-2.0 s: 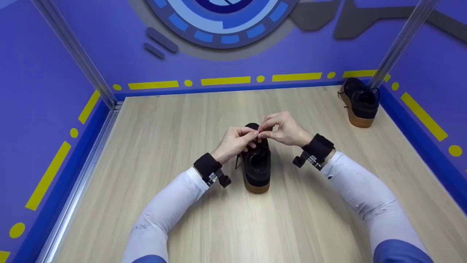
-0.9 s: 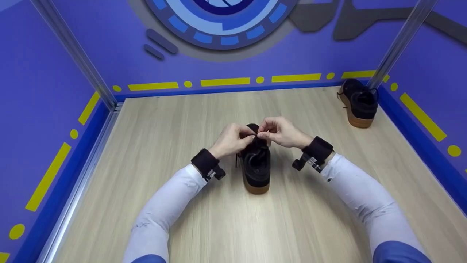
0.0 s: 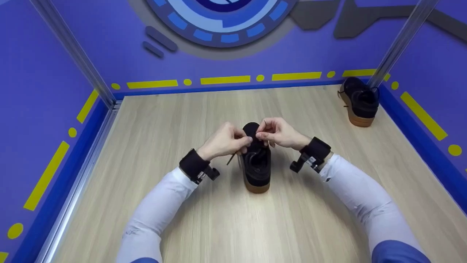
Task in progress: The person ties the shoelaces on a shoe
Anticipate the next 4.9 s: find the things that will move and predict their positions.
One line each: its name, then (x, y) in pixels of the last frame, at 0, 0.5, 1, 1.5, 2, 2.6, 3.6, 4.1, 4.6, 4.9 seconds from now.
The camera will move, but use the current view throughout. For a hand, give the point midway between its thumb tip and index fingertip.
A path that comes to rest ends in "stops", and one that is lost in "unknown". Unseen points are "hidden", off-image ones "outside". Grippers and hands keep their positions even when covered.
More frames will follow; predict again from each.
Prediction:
left hand: (251, 148) (268, 150) (277, 152) (276, 156) (264, 135) (262, 139) stops

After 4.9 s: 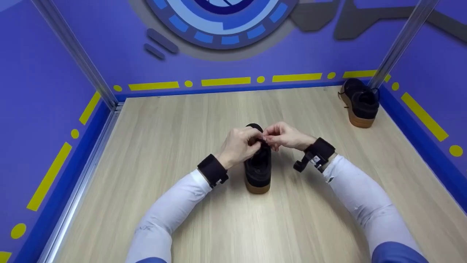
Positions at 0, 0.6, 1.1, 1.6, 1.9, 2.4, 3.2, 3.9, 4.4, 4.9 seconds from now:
black sneaker with brown sole: (258, 160) (257, 159) (257, 159) (257, 159) (257, 159) (256, 158) (256, 158) (253, 154) (249, 148) (248, 147)
left hand: (263, 143) (260, 143) (260, 143) (253, 146) (248, 150) (243, 155) (258, 155) (259, 154) (250, 147) (254, 151)
right hand: (266, 145) (269, 140) (265, 140) (268, 138) (271, 141) (273, 144) (265, 155) (261, 152) (253, 147) (256, 149)

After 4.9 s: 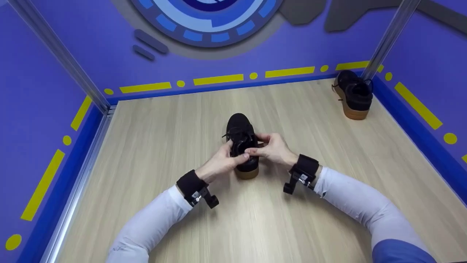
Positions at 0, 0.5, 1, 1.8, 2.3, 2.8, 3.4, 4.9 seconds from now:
black sneaker with brown sole: (243, 145) (237, 135) (233, 126) (228, 117) stops
left hand: (249, 149) (242, 139) (237, 130) (231, 119) (229, 116) (228, 120) (226, 135) (227, 154)
right hand: (251, 147) (247, 135) (241, 126) (234, 115) (233, 112) (235, 114) (254, 114) (352, 101)

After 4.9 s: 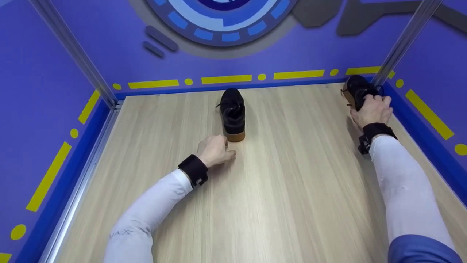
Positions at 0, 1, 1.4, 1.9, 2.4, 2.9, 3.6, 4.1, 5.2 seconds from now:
black sneaker with brown sole: (363, 98) (364, 98) (366, 98) (339, 97) (305, 97) (284, 111) (270, 136) (269, 149) (270, 153)
left hand: (233, 154) (237, 154) (236, 154) (239, 152) (243, 150) (254, 141) (262, 133) (262, 151) (266, 144)
right hand: (361, 106) (361, 109) (360, 110) (335, 111) (307, 114) (285, 126) (268, 151) (265, 172) (281, 143)

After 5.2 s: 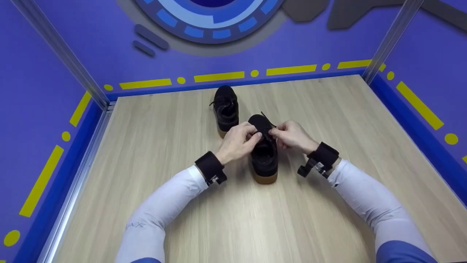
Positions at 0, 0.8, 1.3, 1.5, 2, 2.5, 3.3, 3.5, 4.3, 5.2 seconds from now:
left hand: (260, 141) (260, 124) (264, 122) (268, 122) (273, 124) (271, 127) (266, 126) (265, 124) (266, 123) (264, 127)
right hand: (275, 139) (276, 118) (272, 112) (270, 111) (263, 113) (262, 116) (266, 126) (269, 123) (275, 125) (271, 137)

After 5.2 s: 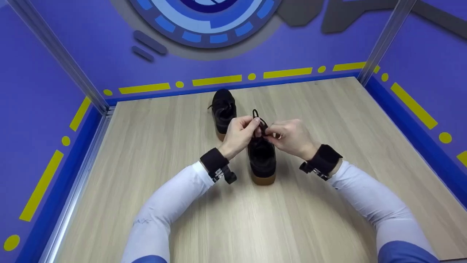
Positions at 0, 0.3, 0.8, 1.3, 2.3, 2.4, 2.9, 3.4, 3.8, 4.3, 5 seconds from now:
left hand: (262, 128) (261, 128) (261, 131) (262, 131) (262, 131) (263, 129) (256, 119) (244, 110) (245, 112) (237, 116) (224, 121)
right hand: (268, 138) (268, 131) (269, 136) (266, 135) (265, 126) (267, 123) (275, 107) (283, 102) (287, 102) (294, 103) (301, 110)

